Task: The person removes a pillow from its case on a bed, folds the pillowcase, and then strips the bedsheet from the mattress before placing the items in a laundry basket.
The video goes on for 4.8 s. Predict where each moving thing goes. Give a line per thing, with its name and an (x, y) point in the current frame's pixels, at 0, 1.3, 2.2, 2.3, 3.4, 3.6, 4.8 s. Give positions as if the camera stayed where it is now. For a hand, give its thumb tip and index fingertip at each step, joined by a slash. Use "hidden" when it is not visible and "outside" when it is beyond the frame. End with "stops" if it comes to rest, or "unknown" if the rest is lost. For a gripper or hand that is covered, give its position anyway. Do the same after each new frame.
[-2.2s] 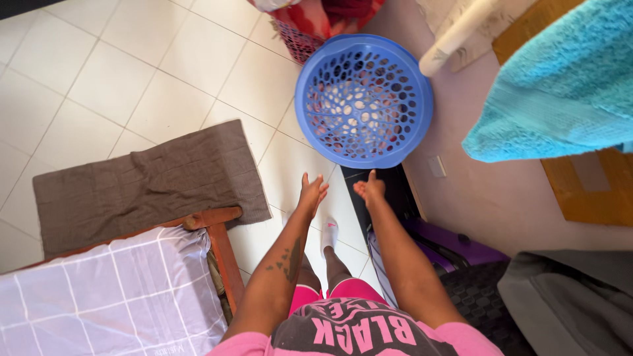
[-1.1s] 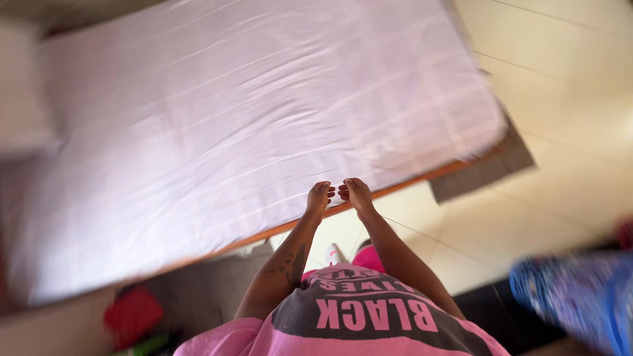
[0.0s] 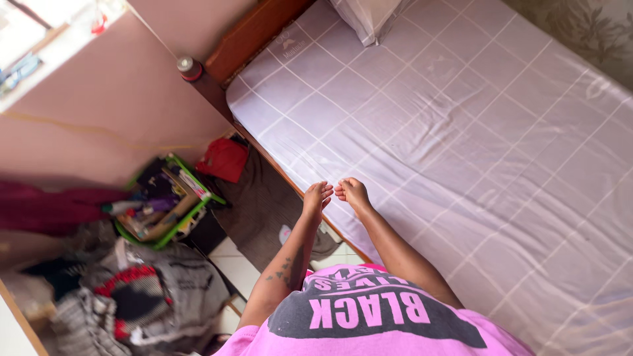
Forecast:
lilac checked pillowcase: (368, 14) (368, 14) (350, 42) (350, 52) (397, 137) (404, 130) (463, 152)
cream patterned pillow: (368, 14) (368, 14) (350, 42) (350, 52) (397, 137) (404, 130) (461, 159)
left hand: (321, 185)/(326, 184) (310, 47)/(317, 51) (311, 119)/(316, 122) (312, 128)/(316, 132) (417, 188)/(385, 177) (420, 177)/(392, 177) (418, 216)/(417, 213)
right hand: (341, 181)/(337, 185) (349, 36)/(341, 37) (338, 122)/(331, 125) (338, 131)/(330, 134) (465, 224)/(463, 216) (468, 212)/(465, 202) (423, 218)/(423, 229)

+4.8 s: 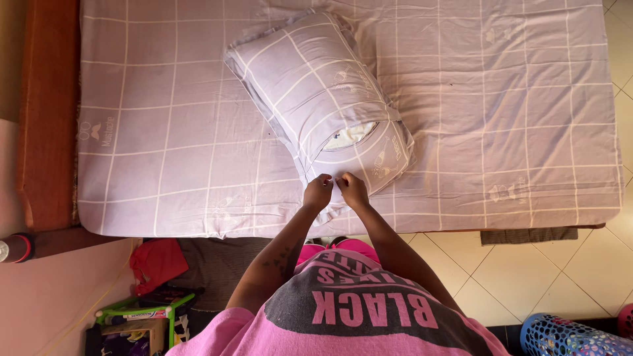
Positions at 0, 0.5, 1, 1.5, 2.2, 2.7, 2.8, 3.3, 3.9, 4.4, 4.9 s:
lilac checked pillowcase: (318, 102) (324, 106) (335, 107) (329, 98) (330, 95) (336, 91) (339, 92) (341, 93) (336, 95) (332, 95) (338, 86)
cream patterned pillow: (322, 109) (328, 112) (338, 113) (333, 107) (336, 105) (343, 101) (345, 103) (347, 106) (343, 109) (339, 109) (341, 104)
left hand: (331, 181)/(329, 178) (344, 180)/(342, 176) (345, 186)/(343, 185) (332, 187)/(330, 187) (327, 191)/(315, 191) (333, 174)/(332, 166) (327, 165)/(336, 155) (334, 164)/(334, 164) (336, 172)/(327, 161) (329, 176)/(324, 172) (315, 171)/(309, 165)
right hand: (336, 179)/(343, 186) (350, 181)/(356, 184) (359, 173)/(363, 173) (338, 174)/(338, 159) (356, 163)/(351, 156) (344, 172)/(346, 148) (347, 168)/(344, 157) (358, 166)/(350, 164) (340, 164)/(327, 156) (327, 160)/(323, 159) (355, 139)/(352, 132)

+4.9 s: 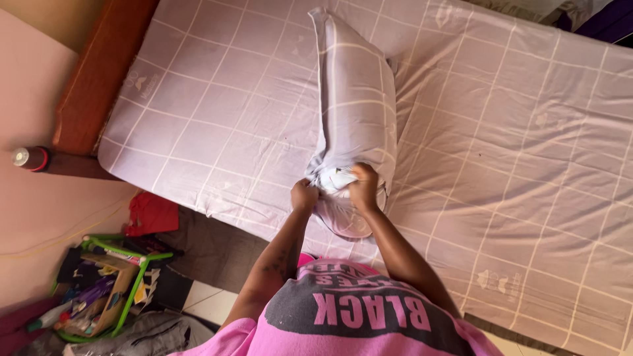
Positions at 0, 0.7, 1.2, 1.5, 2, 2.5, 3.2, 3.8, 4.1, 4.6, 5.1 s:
lilac checked pillowcase: (356, 119) (331, 130) (330, 128) (331, 129) (329, 131) (327, 128) (330, 127) stops
cream patterned pillow: (353, 136) (331, 146) (332, 147) (332, 147) (330, 147) (324, 151) (329, 150) stops
left hand: (311, 189)/(308, 181) (308, 202)/(310, 191) (313, 211)/(312, 201) (330, 217)/(315, 207) (315, 207)/(311, 207) (297, 180)/(294, 180) (282, 199)/(267, 182) (345, 224)/(354, 211) (342, 222)/(345, 212) (337, 216)/(339, 210) (341, 219)/(345, 212)
right hand: (353, 175)/(351, 167) (321, 206)/(321, 186) (342, 167)/(347, 157) (321, 196)/(326, 180) (328, 219)/(338, 207) (322, 224)/(323, 219) (338, 231)/(342, 225) (351, 225)/(353, 227) (340, 226)/(343, 235) (335, 224)/(347, 228) (343, 217)/(367, 221)

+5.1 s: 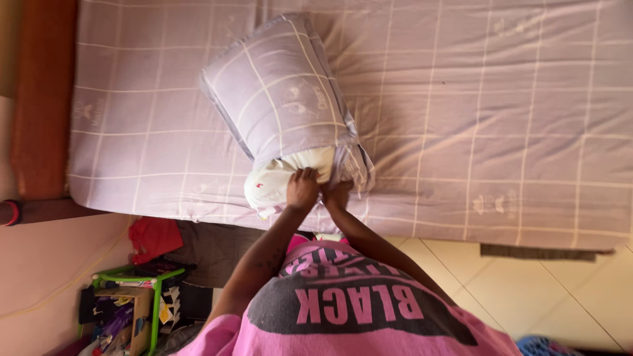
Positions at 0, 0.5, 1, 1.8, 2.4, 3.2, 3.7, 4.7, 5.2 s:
lilac checked pillowcase: (282, 99) (272, 91) (267, 87) (246, 82) (259, 82) (280, 80) (279, 80) (278, 95) (275, 99)
cream patterned pillow: (287, 119) (279, 111) (277, 111) (262, 106) (272, 104) (300, 105) (303, 100) (307, 117) (302, 134)
left hand: (315, 185)/(317, 176) (300, 173)/(303, 166) (278, 169)/(281, 163) (306, 157)/(291, 142) (311, 172)/(308, 155) (293, 164)/(275, 168) (311, 168)/(312, 164) (290, 165)/(290, 163) (310, 161)/(281, 148)
right hand: (322, 183)/(347, 181) (339, 171)/(360, 160) (345, 156)/(342, 144) (318, 162)/(316, 155) (343, 112)/(343, 111) (323, 166)/(331, 143) (325, 156)/(329, 142) (371, 173)/(366, 163) (352, 159)/(367, 135)

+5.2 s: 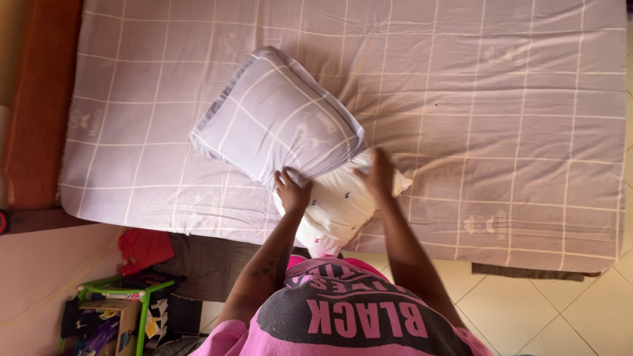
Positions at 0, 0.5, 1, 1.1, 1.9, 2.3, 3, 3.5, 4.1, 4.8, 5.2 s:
lilac checked pillowcase: (277, 119) (257, 115) (240, 126) (239, 127) (284, 137) (290, 146) (294, 150) (292, 149) (280, 145) (273, 145) (264, 141)
cream patterned pillow: (302, 153) (300, 141) (280, 138) (279, 139) (308, 143) (309, 155) (312, 157) stops
left hand: (309, 180)/(280, 166) (305, 178)/(290, 174) (310, 150)/(314, 142) (304, 149)/(307, 140) (292, 187)/(291, 182) (332, 204)/(325, 188) (331, 189)/(332, 188) (341, 195)/(343, 177) (333, 195)/(328, 194) (335, 177)/(343, 165) (296, 166)/(295, 147)
right hand: (350, 178)/(366, 156) (334, 159)/(339, 148) (342, 170)/(341, 165) (346, 171)/(346, 166) (365, 200)/(358, 194) (359, 205)/(358, 201) (362, 192)/(366, 191) (363, 174)/(365, 175) (324, 173)/(326, 172) (323, 189)/(334, 159) (322, 193)/(336, 158)

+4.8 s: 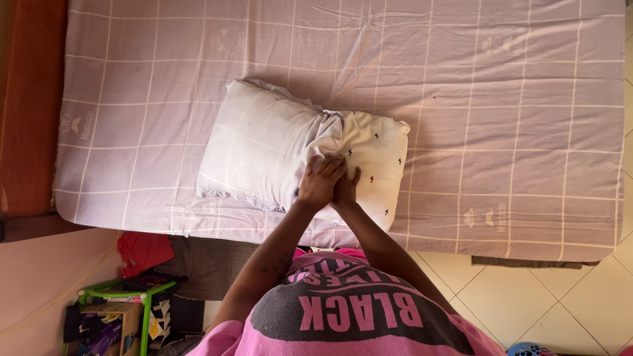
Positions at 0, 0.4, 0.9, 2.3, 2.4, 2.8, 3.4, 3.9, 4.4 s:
cream patterned pillow: (307, 156) (312, 156) (336, 155) (328, 151) (326, 151) (334, 155) (339, 161) (336, 161) (334, 159)
left hand: (331, 177)/(339, 164) (292, 166)/(289, 147) (260, 184)/(261, 182) (290, 203)/(290, 199) (283, 196)/(280, 203) (241, 193)/(228, 199) (248, 200)/(214, 197) (254, 196)/(233, 178) (233, 184)/(225, 177)
right hand: (320, 188)/(330, 157) (319, 192)/(332, 157) (363, 164)/(360, 156) (315, 179)/(313, 178) (317, 174)/(314, 175) (331, 180)/(327, 177) (330, 188)/(323, 174) (277, 187)/(270, 171) (282, 179)/(279, 179)

